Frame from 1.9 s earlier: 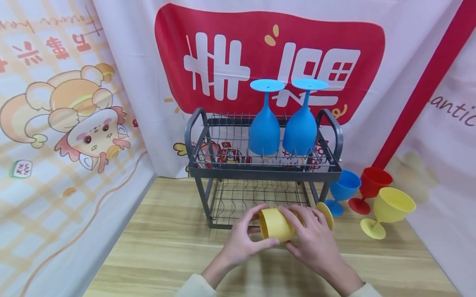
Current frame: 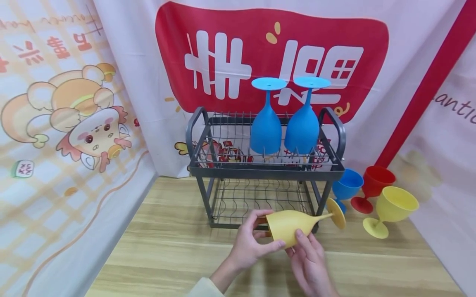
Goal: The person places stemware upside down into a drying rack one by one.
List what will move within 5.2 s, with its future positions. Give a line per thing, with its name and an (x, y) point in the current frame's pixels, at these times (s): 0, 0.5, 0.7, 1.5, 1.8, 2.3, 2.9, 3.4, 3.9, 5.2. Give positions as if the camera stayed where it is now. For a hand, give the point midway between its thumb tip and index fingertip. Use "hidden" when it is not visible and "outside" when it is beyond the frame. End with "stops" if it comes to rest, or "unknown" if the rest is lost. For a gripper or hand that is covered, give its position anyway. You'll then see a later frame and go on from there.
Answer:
yellow plastic goblet: (295, 226) (303, 229) (312, 229) (361, 205) (377, 189) (370, 156) (318, 121) (262, 117) (229, 116) (231, 123)
left hand: (275, 225) (263, 214) (228, 199) (190, 154) (193, 150) stops
right hand: (292, 222) (301, 225) (310, 225) (357, 201) (373, 187) (366, 150) (314, 116) (257, 115) (222, 115) (227, 128)

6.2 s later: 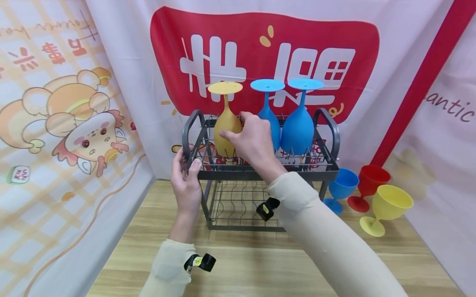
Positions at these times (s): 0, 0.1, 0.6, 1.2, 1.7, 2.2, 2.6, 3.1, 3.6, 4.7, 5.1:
yellow plastic goblet: (387, 206) (387, 206) (387, 206) (387, 206) (387, 206) (387, 206) (387, 206) (377, 204) (377, 205) (354, 216) (336, 221)
right hand: (226, 124) (227, 121) (269, 124) (364, 144) (393, 167) (404, 187) (394, 197) (379, 200) (380, 203) (355, 213) (336, 216)

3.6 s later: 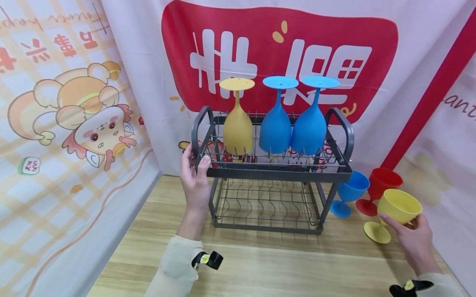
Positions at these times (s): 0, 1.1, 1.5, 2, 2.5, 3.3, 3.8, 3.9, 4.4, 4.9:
yellow plastic goblet: (394, 211) (373, 222) (353, 226) (330, 228) (319, 224) (298, 226) (288, 228) (287, 228) (285, 226) (287, 223)
left hand: (199, 149) (198, 149) (199, 149) (198, 149) (195, 162) (257, 209) (273, 222) (273, 222) (266, 220) (265, 219)
right hand: (391, 207) (365, 217) (345, 220) (322, 221) (311, 218) (288, 225) (278, 229) (277, 229) (286, 230) (291, 227)

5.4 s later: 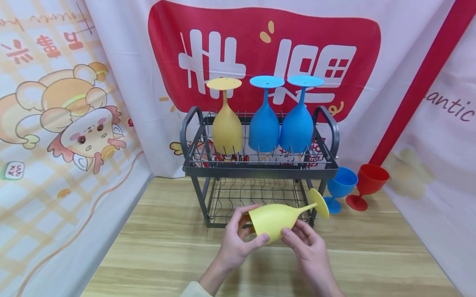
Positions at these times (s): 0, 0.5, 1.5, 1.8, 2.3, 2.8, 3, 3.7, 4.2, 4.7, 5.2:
yellow plastic goblet: (278, 220) (285, 228) (292, 207) (289, 202) (288, 200) (287, 197) (286, 195) (286, 190) stops
left hand: (259, 219) (265, 227) (183, 180) (176, 160) (187, 146) stops
right hand: (282, 222) (283, 224) (288, 207) (285, 203) (284, 196) (285, 192) (285, 191) (288, 192) (290, 202) (328, 204) (344, 188)

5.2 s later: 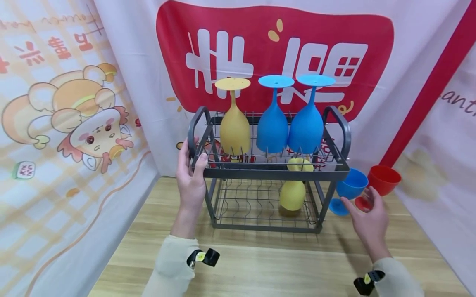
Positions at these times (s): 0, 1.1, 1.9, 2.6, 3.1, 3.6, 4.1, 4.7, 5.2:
blue plastic goblet: (350, 187) (351, 182) (348, 184) (359, 204) (357, 218) (327, 223) (311, 228) (304, 229) (286, 231)
left hand: (195, 144) (195, 145) (195, 145) (194, 145) (195, 145) (194, 145) (193, 146) (198, 188) (262, 220)
right hand: (354, 190) (350, 178) (344, 183) (359, 199) (355, 215) (325, 222) (304, 228) (299, 231) (279, 234)

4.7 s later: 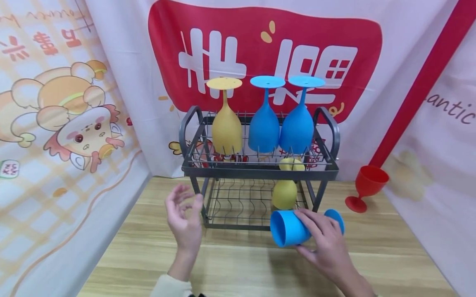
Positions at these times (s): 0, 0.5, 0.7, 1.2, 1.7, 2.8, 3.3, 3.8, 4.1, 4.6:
blue plastic goblet: (295, 228) (278, 230) (274, 232) (275, 232) (274, 223) (283, 237) (279, 229) (271, 215) (266, 209) (265, 203)
left hand: (190, 188) (254, 220) (261, 225) (263, 228) (256, 222) (264, 235) (223, 206) (178, 166) (184, 149) (186, 148)
right hand: (290, 230) (271, 233) (267, 235) (268, 236) (281, 232) (283, 234) (280, 223) (268, 213) (264, 210) (258, 203)

